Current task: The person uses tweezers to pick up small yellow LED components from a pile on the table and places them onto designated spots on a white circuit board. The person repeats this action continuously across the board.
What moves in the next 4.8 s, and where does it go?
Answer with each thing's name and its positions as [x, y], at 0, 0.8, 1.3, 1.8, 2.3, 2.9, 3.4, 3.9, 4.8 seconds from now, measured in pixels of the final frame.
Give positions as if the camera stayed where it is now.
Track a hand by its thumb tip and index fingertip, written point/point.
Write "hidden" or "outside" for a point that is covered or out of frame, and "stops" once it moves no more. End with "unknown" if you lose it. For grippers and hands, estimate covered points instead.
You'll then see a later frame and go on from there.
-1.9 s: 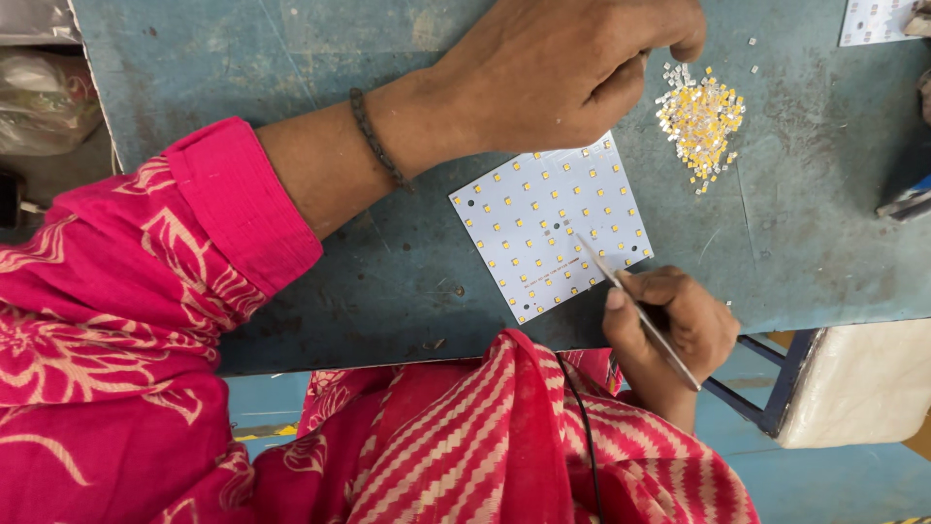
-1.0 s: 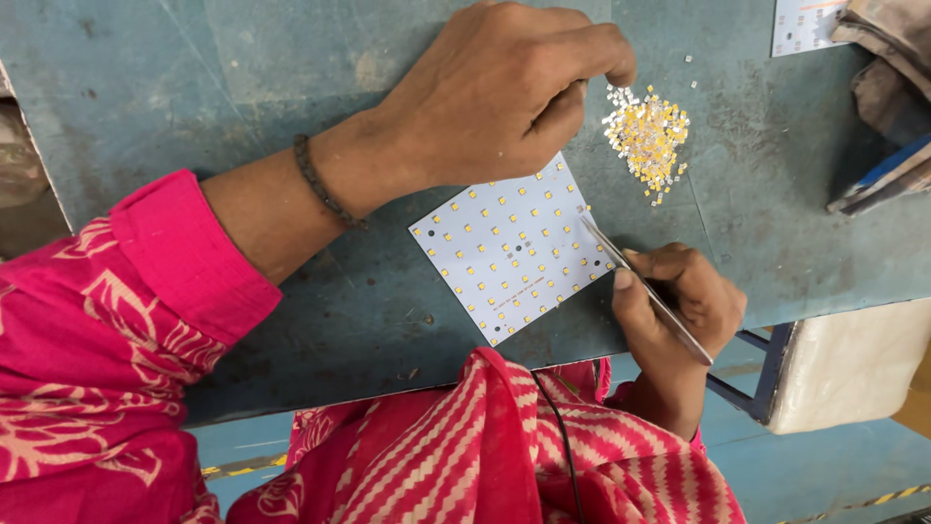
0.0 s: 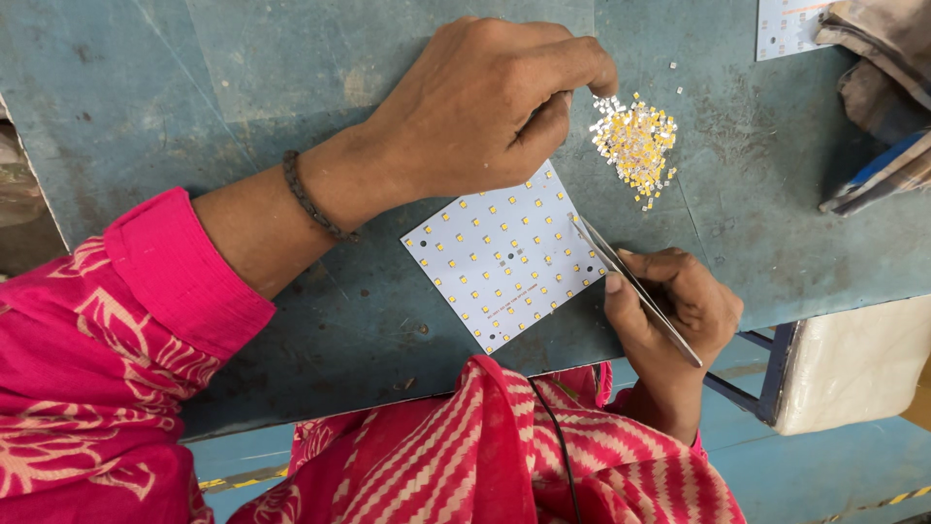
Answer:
metal tweezers: [637, 291] [622, 304] [607, 297] [609, 301] [607, 306] [595, 298] [595, 304] [591, 309] [650, 311]
left hand: [549, 99]/[587, 90] [545, 98]/[581, 92] [539, 102]/[576, 96] [538, 101]/[575, 96] [536, 102]/[571, 97] stops
right hand: [618, 268]/[636, 269] [598, 277]/[618, 282] [582, 274]/[606, 278] [587, 271]/[610, 282] [582, 280]/[612, 288] [569, 279]/[599, 280] [567, 284]/[598, 286] [564, 287]/[591, 287] [623, 282]/[639, 289]

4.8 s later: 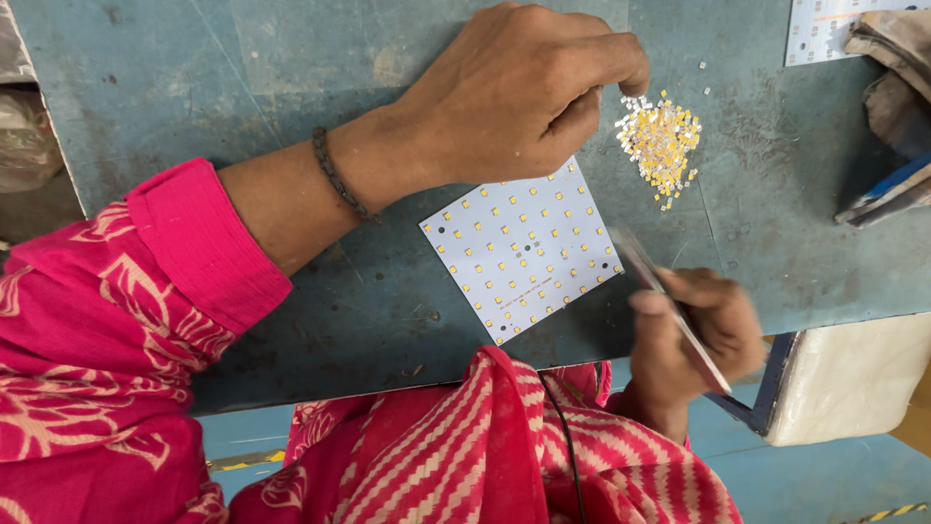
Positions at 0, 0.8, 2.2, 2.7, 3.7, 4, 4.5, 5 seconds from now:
metal tweezers: [672, 311] [654, 312] [658, 294] [646, 264] [644, 270] [641, 269] [645, 273] [636, 279]
left hand: [577, 93]/[614, 90] [580, 106]/[619, 101] [640, 103]/[670, 68] [632, 95]/[659, 58] [572, 102]/[637, 74] stops
right hand: [647, 280]/[662, 289] [633, 288]/[663, 306] [622, 259]/[643, 242] [622, 246]/[646, 246] [619, 250]/[644, 256] [615, 250]/[640, 253] [617, 252]/[643, 256] [612, 257]/[638, 256]

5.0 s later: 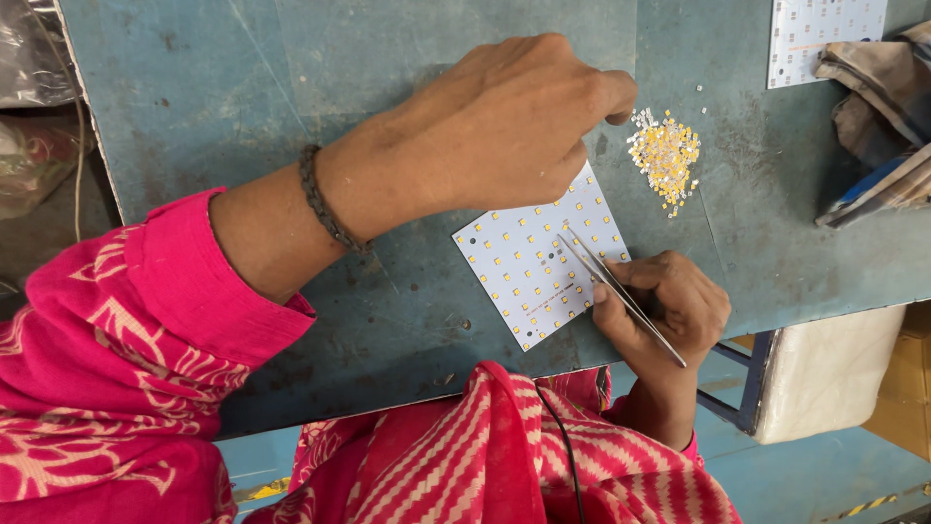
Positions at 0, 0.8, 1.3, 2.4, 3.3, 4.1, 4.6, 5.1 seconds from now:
metal tweezers: [623, 298] [657, 283] [609, 306] [608, 308] [634, 300] [659, 294] stops
left hand: [556, 131]/[615, 108] [554, 134]/[614, 108] [555, 135]/[599, 112] [555, 134]/[597, 114] [556, 152]/[595, 141] [599, 204]/[597, 207] [609, 200]/[618, 189] [598, 200]/[611, 193]
right hand: [598, 277]/[624, 276] [629, 258]/[649, 267] [585, 283]/[615, 292] [583, 286]/[610, 293] [616, 274]/[632, 278] [645, 269]/[657, 273] [652, 274]/[660, 278] [651, 277]/[664, 285]

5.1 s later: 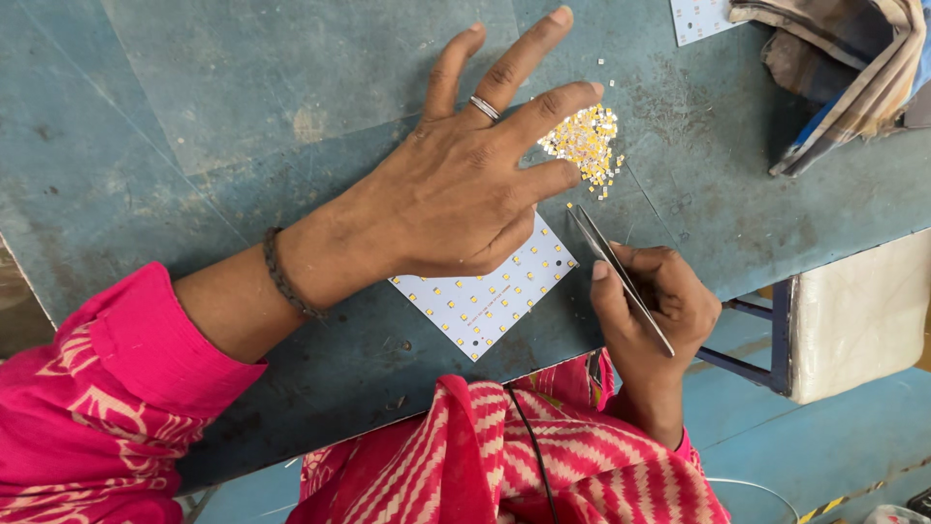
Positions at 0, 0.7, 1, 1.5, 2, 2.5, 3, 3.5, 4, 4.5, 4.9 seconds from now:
metal tweezers: [621, 281] [624, 281] [626, 282] [575, 312] [554, 307] [539, 323] [536, 322] [535, 325] [591, 303] [616, 276] [614, 276]
small yellow LED chip: [569, 205] [569, 205] [569, 205] [496, 256] [473, 254] hidden hidden hidden hidden hidden hidden
left hand: [522, 201]/[535, 190] [519, 194]/[541, 175] [514, 188]/[541, 170] [504, 166]/[527, 152] [501, 162]/[529, 136] [499, 160]/[531, 131] [497, 159]/[532, 130] [494, 158]/[534, 131] [495, 180]/[531, 171] [526, 224]/[538, 218] [513, 198]/[541, 182]
right hand: [607, 260]/[622, 265] [609, 256]/[624, 260] [611, 258]/[627, 263] [553, 292]/[575, 292] [532, 292]/[553, 288] [511, 308]/[542, 309] [508, 311]/[540, 312] [513, 309]/[542, 310] [570, 281]/[588, 281] [602, 251]/[613, 252] [601, 255]/[614, 255]

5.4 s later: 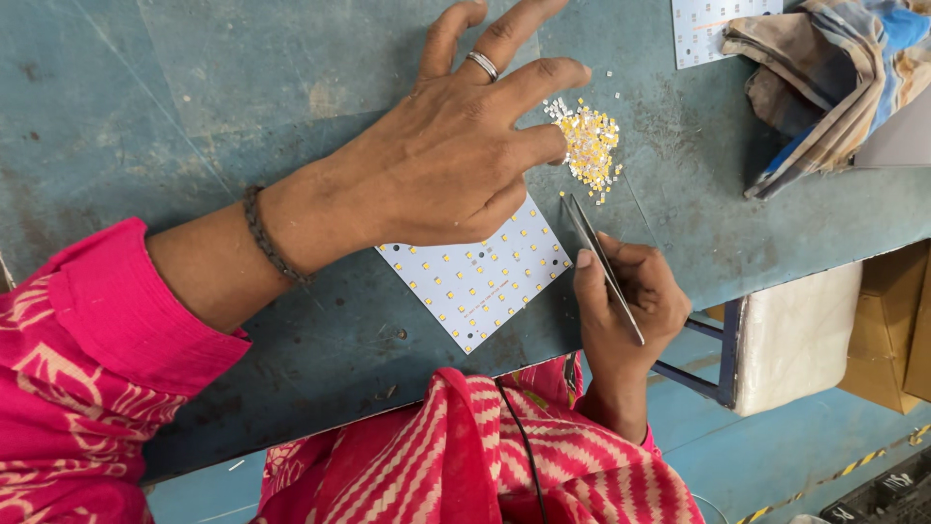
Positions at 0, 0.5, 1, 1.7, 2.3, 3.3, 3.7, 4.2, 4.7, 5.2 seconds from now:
metal tweezers: [604, 269] [603, 270] [606, 269] [522, 310] [516, 327] [516, 322] [525, 324] [522, 320] [519, 319] [510, 321]
small yellow LED chip: [561, 194] [561, 194] [565, 197] [447, 250] [442, 263] [446, 256] stops
left hand: [507, 172]/[529, 163] [502, 165]/[526, 159] [501, 161]/[529, 151] [498, 146]/[519, 139] [495, 146]/[521, 137] [495, 142]/[523, 134] [496, 143]/[521, 134] stops
right hand: [590, 248]/[604, 248] [588, 249]/[602, 246] [593, 250]/[606, 247] [495, 294]/[519, 293] [493, 307]/[518, 307] [489, 304]/[516, 301] [495, 299]/[520, 304] [496, 301]/[515, 289] [495, 300]/[516, 296] [486, 304]/[512, 309]

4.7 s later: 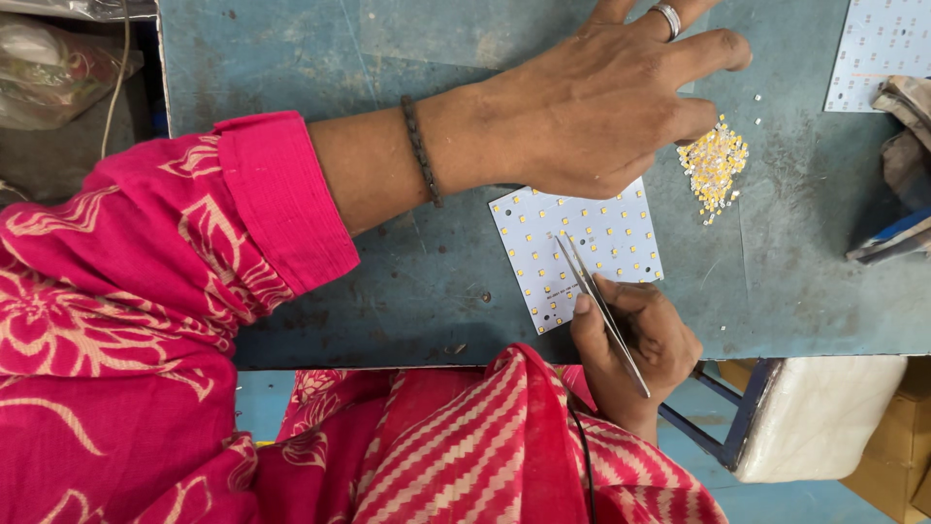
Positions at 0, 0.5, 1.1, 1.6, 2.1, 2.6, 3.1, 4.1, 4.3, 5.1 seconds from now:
metal tweezers: [604, 314] [594, 314] [575, 320] [571, 319] [574, 319] [575, 314] [580, 316] [585, 327] [566, 309] [578, 311]
right hand: [585, 290]/[606, 292] [575, 291]/[599, 303] [555, 298]/[579, 301] [550, 301]/[577, 304] [555, 298]/[580, 293] [552, 296]/[576, 294] [558, 294]/[582, 290] [565, 297]/[585, 304] [550, 284]/[573, 298] [560, 286]/[582, 300]

